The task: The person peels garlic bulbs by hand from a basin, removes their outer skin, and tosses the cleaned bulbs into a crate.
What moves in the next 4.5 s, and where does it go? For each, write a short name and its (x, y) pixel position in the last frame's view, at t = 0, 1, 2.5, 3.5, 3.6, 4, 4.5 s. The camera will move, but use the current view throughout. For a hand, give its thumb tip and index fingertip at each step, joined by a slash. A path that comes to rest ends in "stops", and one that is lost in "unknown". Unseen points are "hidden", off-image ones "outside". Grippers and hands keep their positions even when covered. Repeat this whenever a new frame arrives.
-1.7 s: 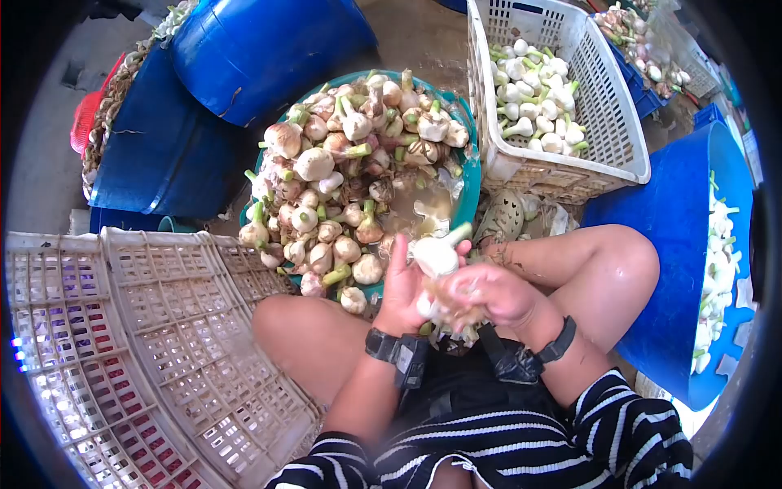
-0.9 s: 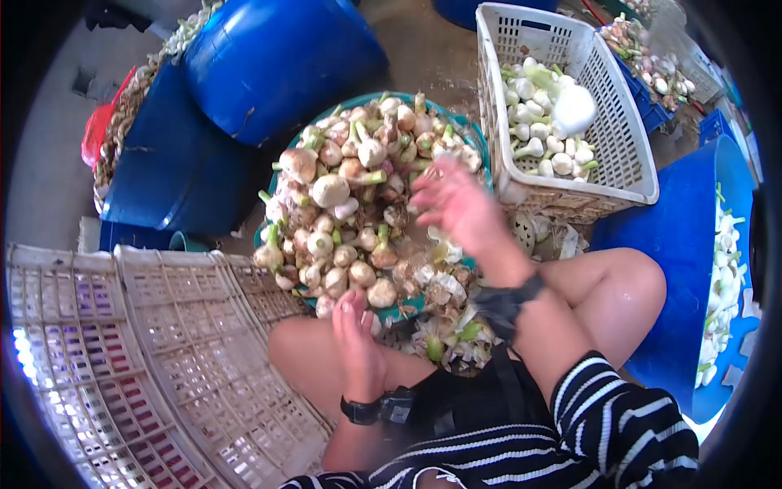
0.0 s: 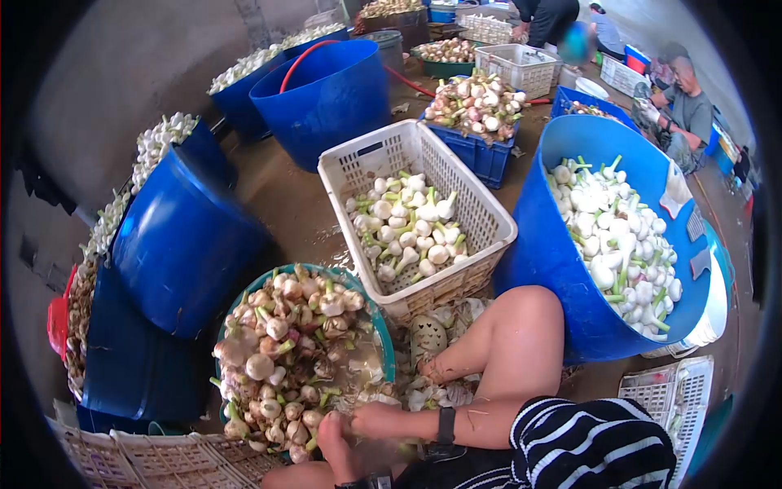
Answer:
garlic bulb: (346, 427) (317, 430) hidden hidden hidden hidden hidden
garlic bulb: hidden hidden (324, 423) (340, 420) (347, 421) (343, 423) (349, 425)
left hand: (332, 415)/(342, 411) (316, 433)/(323, 429) (310, 423)/(313, 422) (312, 406)/(345, 417) (329, 404)/(348, 417) (325, 411)/(339, 414) (332, 409)/(343, 420)
right hand: (356, 423)/(364, 425) (404, 388)/(391, 385) (347, 410)/(336, 400) (356, 421)/(358, 417) (360, 425)/(365, 421) (385, 392)/(383, 391) (364, 435)/(371, 430)

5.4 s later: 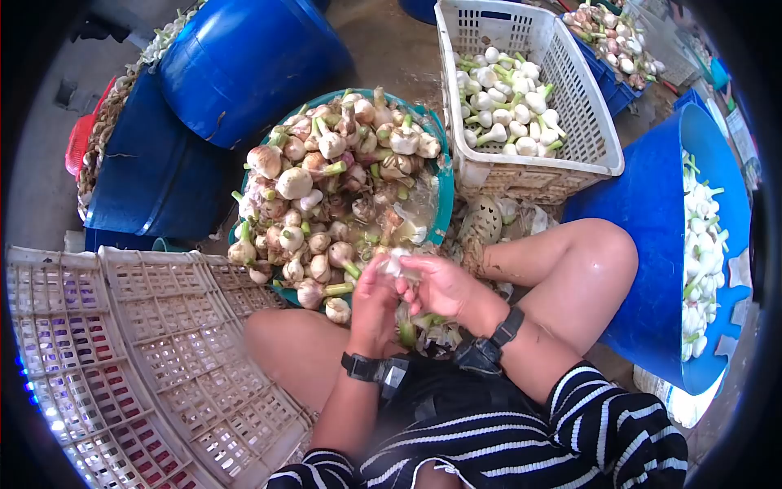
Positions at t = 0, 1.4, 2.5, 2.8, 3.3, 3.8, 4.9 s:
garlic bulb: hidden (521, 218) (422, 288) (388, 282) (680, 272) hidden hidden
garlic bulb: hidden hidden hidden hidden (370, 256) (353, 235) (395, 273)
left hand: (389, 280)/(384, 256) (382, 240)/(382, 232) (434, 310)/(426, 249) (405, 299)/(368, 254) (277, 266)/(293, 247) (331, 237)/(349, 240) (400, 281)/(397, 243)
right hand: (407, 254)/(397, 262) (538, 237)/(544, 221) (431, 292)/(418, 278) (456, 223)/(447, 224) (562, 139)/(482, 119) (378, 233)/(379, 241) (402, 241)/(399, 258)

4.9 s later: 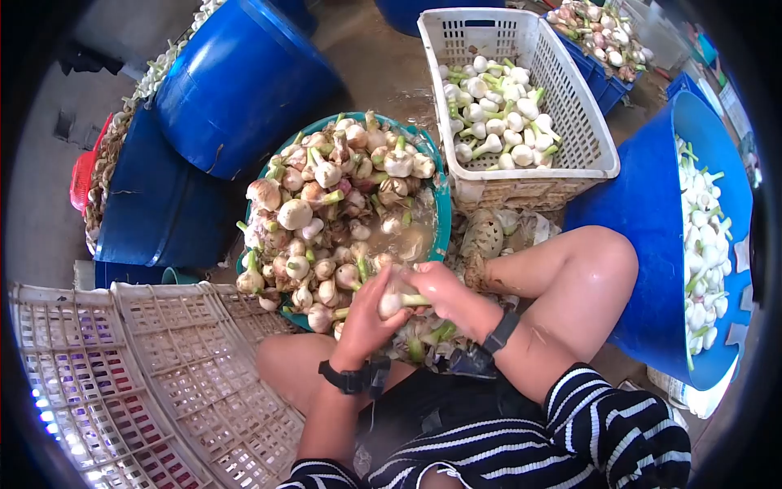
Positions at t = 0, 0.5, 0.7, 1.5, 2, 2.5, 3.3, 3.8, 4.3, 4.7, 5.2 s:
garlic bulb: (392, 302) (361, 282) (372, 280) (351, 294) hidden hidden hidden hidden hidden hidden hidden
garlic bulb: hidden (383, 261) (383, 261) (383, 261) (373, 259) (385, 288) (391, 280) (365, 284) (497, 77) hidden hidden
garlic bulb: hidden hidden hidden hidden hidden hidden hidden (388, 274) (388, 274) (353, 285) (431, 244)
left hand: (401, 305)/(395, 269) (355, 291)/(348, 281) (380, 295)/(369, 285) (329, 286)/(345, 284) (323, 259)/(323, 255) (368, 263)/(383, 267) (385, 288)/(386, 280) (350, 273)/(365, 272) (380, 302)/(379, 296) (362, 283)/(348, 268) (351, 290)/(326, 271)
right hand: (401, 265)/(399, 282) (471, 227)/(459, 232) (402, 283)/(416, 285) (433, 239)/(434, 254) (372, 262)/(378, 262) (387, 282)/(394, 291) (419, 259)/(408, 269) (455, 263)/(458, 235) (402, 240)/(394, 248) (367, 287)/(368, 280) (460, 207)/(405, 214)

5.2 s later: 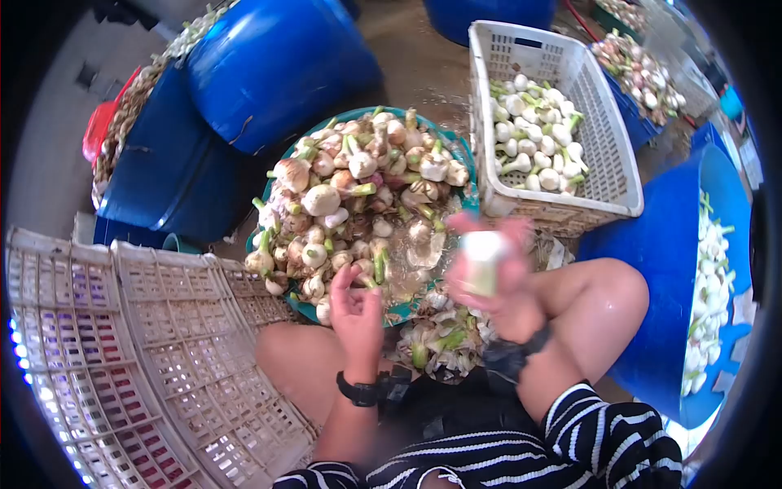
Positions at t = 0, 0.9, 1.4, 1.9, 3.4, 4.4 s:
garlic bulb: hidden (376, 294) (397, 298) (376, 283) hidden hidden
garlic bulb: hidden hidden hidden hidden (364, 268) (403, 304)
left hand: (377, 288)/(352, 264) (358, 273)/(380, 281) (397, 288)/(398, 280) (365, 288)/(368, 278) (340, 286)/(355, 285) (399, 315)/(415, 292)
right hand: (512, 222)/(458, 219) (393, 306)/(401, 306) (409, 286)/(408, 283) (424, 312)/(420, 312) (363, 260)/(365, 252) (411, 281)/(406, 292)

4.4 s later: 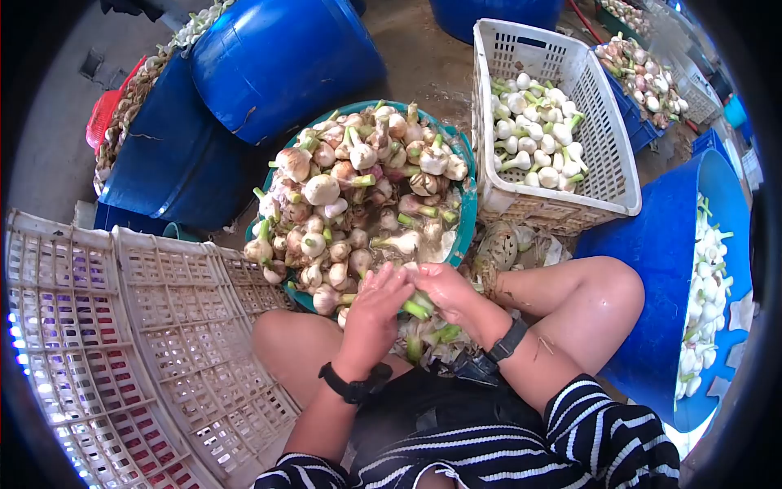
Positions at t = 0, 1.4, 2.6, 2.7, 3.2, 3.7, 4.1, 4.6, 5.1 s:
garlic bulb: (398, 293) (371, 278) (355, 282) (360, 291) (354, 277) hidden hidden hidden hidden
garlic bulb: hidden hidden (394, 244) (394, 244) (394, 244) (365, 256) (375, 278) (395, 285) (367, 280)
left hand: (395, 304)/(411, 281) (353, 259)/(366, 255) (335, 279)/(352, 275) (335, 277)/(355, 276) (341, 263)/(362, 258) (341, 254)/(345, 256) (361, 259)/(376, 256) (394, 302)/(406, 274) (341, 281)/(356, 271)
right hand: (408, 271)/(402, 282) (396, 267)/(398, 254) (495, 272)/(478, 266) (536, 243)/(516, 240) (422, 251)/(413, 268) (378, 264)/(380, 273) (393, 277)/(390, 287) (410, 264)/(402, 275) (460, 286)/(457, 263)

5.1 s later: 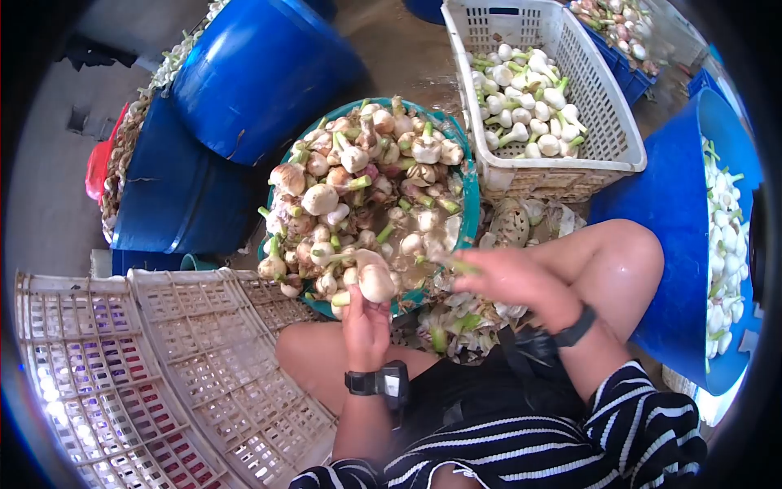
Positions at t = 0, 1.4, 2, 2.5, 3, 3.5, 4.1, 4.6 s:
garlic bulb: (375, 281) (412, 180) hidden hidden hidden hidden hidden hidden
garlic bulb: (412, 246) (414, 241) (381, 278) (387, 283) (365, 274) (476, 121) hidden hidden
garlic bulb: (428, 220) (428, 220) (428, 220) (428, 220) (428, 220) (433, 218) (382, 263) (393, 264)
left hand: (349, 286)/(363, 274) (323, 262)/(348, 224) (371, 253)/(381, 259) (395, 283)/(394, 261) (353, 274)/(369, 262) (307, 240)/(340, 188) (367, 257)/(370, 246) (376, 257)/(390, 248)
right hand: (466, 275)/(462, 250) (406, 245)/(413, 254) (391, 290)/(404, 293) (404, 267)/(401, 273) (441, 268)/(424, 265) (435, 245)/(426, 239) (396, 284)/(404, 282) (404, 280)/(417, 282)

